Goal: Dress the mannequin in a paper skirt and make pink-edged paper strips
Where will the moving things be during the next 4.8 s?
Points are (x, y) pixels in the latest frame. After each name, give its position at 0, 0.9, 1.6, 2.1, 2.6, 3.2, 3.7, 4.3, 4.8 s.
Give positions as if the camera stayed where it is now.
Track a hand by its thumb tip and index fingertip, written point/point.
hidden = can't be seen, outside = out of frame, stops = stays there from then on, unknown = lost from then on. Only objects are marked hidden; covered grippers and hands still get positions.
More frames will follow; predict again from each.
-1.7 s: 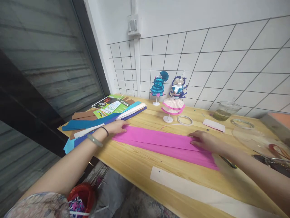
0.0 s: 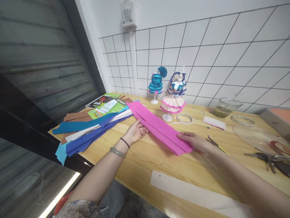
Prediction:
yellow and black thread snips: (218, 147) (218, 147) (218, 147) (212, 151) (200, 159) (193, 155) (185, 144) (208, 148) (171, 156)
left hand: (141, 120)/(147, 125) (150, 130)/(152, 132) (159, 135)/(156, 136) (163, 140)/(160, 138) (167, 138)/(164, 146) (174, 149)/(170, 150) (174, 151)/(172, 155) (157, 129)/(156, 129) (145, 123)/(144, 122)
right hand: (176, 136)/(177, 139) (172, 157)/(171, 158) (218, 155)/(214, 151) (221, 156)/(213, 150) (201, 166)/(195, 174) (194, 165)/(186, 165) (173, 148)/(171, 152) (205, 150)/(206, 142) (174, 159)/(176, 162)

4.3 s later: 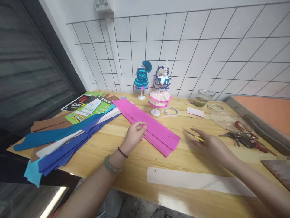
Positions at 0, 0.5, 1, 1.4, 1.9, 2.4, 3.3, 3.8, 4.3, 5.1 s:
pink crepe paper sheet: (145, 125) (146, 124) (146, 125) (147, 125) (148, 124) (150, 125) (153, 124) (152, 124) (155, 123) (155, 123)
yellow and black thread snips: (195, 136) (164, 151) (161, 166) (162, 161) (162, 156) (165, 160) (185, 123) (182, 128) (190, 159) (181, 170)
left hand: (148, 126)/(147, 125) (135, 121)/(134, 120) (140, 130)/(143, 124) (144, 133)/(145, 126) (145, 126)/(143, 134) (158, 140)/(165, 145) (156, 141)/(160, 143) (155, 140)/(160, 143) (163, 147)/(165, 147) (166, 151)/(165, 146)
right hand: (192, 139)/(191, 130) (167, 152)/(168, 154) (167, 162)/(158, 158) (169, 158)/(165, 157) (171, 156)/(167, 155) (171, 159)/(166, 157) (178, 127)/(184, 135) (178, 129)/(178, 125) (190, 154)/(190, 174) (174, 158)/(172, 175)

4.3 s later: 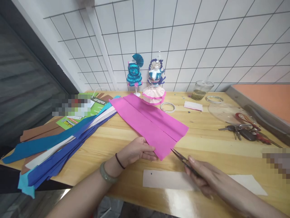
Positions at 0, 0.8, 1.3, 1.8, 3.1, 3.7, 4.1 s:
yellow and black thread snips: (187, 163) (178, 175) (174, 171) (172, 167) (168, 164) (165, 161) (164, 159)
right hand: (187, 156)/(188, 177) (170, 160)/(169, 179) (166, 155)/(166, 174) (167, 155)/(166, 173) (164, 153)/(163, 170) (161, 151)/(161, 165) (161, 151)/(161, 165)

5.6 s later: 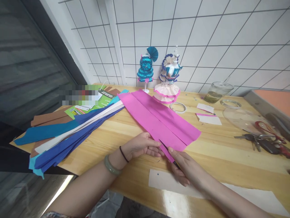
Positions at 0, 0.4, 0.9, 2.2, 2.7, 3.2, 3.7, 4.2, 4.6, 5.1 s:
yellow and black thread snips: (170, 155) (168, 151) (164, 145) (161, 141) (160, 140) (159, 140) (159, 140) (157, 137) stops
left hand: (163, 145)/(166, 144) (161, 143)/(163, 140) (162, 144)/(163, 141) (156, 136)/(156, 134) (157, 137)/(156, 134) (157, 137)/(156, 134) (157, 137)/(156, 134) (157, 137)/(156, 135) (157, 137)/(156, 135) (151, 130)/(151, 127)
right hand: (167, 147)/(176, 169) (167, 146)/(170, 165) (162, 142)/(166, 160) (161, 138)/(164, 158) (161, 136)/(171, 163) (161, 137)/(166, 161) (159, 137)/(168, 161) (157, 134)/(162, 156) (156, 134)/(160, 151) (157, 134)/(162, 153)

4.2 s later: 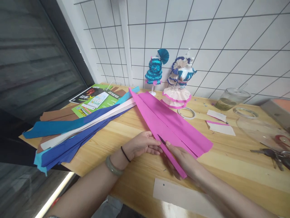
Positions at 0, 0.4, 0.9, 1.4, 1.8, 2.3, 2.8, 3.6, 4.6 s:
yellow and black thread snips: (165, 144) (165, 144) (165, 143) (161, 140) (161, 139) (160, 139) (160, 139) (158, 136) (155, 131)
left hand: (165, 144)/(163, 141) (165, 144)/(164, 141) (158, 135)/(157, 133) (157, 136)/(157, 133) (158, 136)/(158, 133) (157, 136)/(157, 133) (158, 136)/(158, 133) (158, 136)/(156, 131) (154, 130)/(152, 127)
right hand: (165, 140)/(170, 166) (164, 141)/(167, 159) (165, 141)/(169, 162) (161, 136)/(162, 153) (161, 137)/(162, 153) (160, 137)/(165, 155) (160, 136)/(163, 154) (157, 133)/(159, 148) (155, 129)/(155, 142)

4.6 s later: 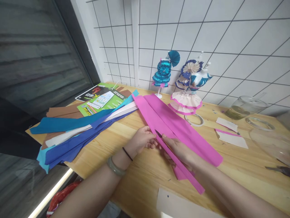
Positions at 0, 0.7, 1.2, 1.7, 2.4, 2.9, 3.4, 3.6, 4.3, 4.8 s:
yellow and black thread snips: (161, 137) (160, 136) (160, 137) (159, 135) (157, 132) (157, 132) (157, 131) (156, 129) (154, 126) (153, 125)
left hand: (160, 136)/(158, 133) (160, 136)/(158, 133) (155, 131)/(154, 129) (155, 131)/(154, 128) (155, 132)/(154, 128) (154, 131)/(153, 128) (152, 127)/(152, 124) stops

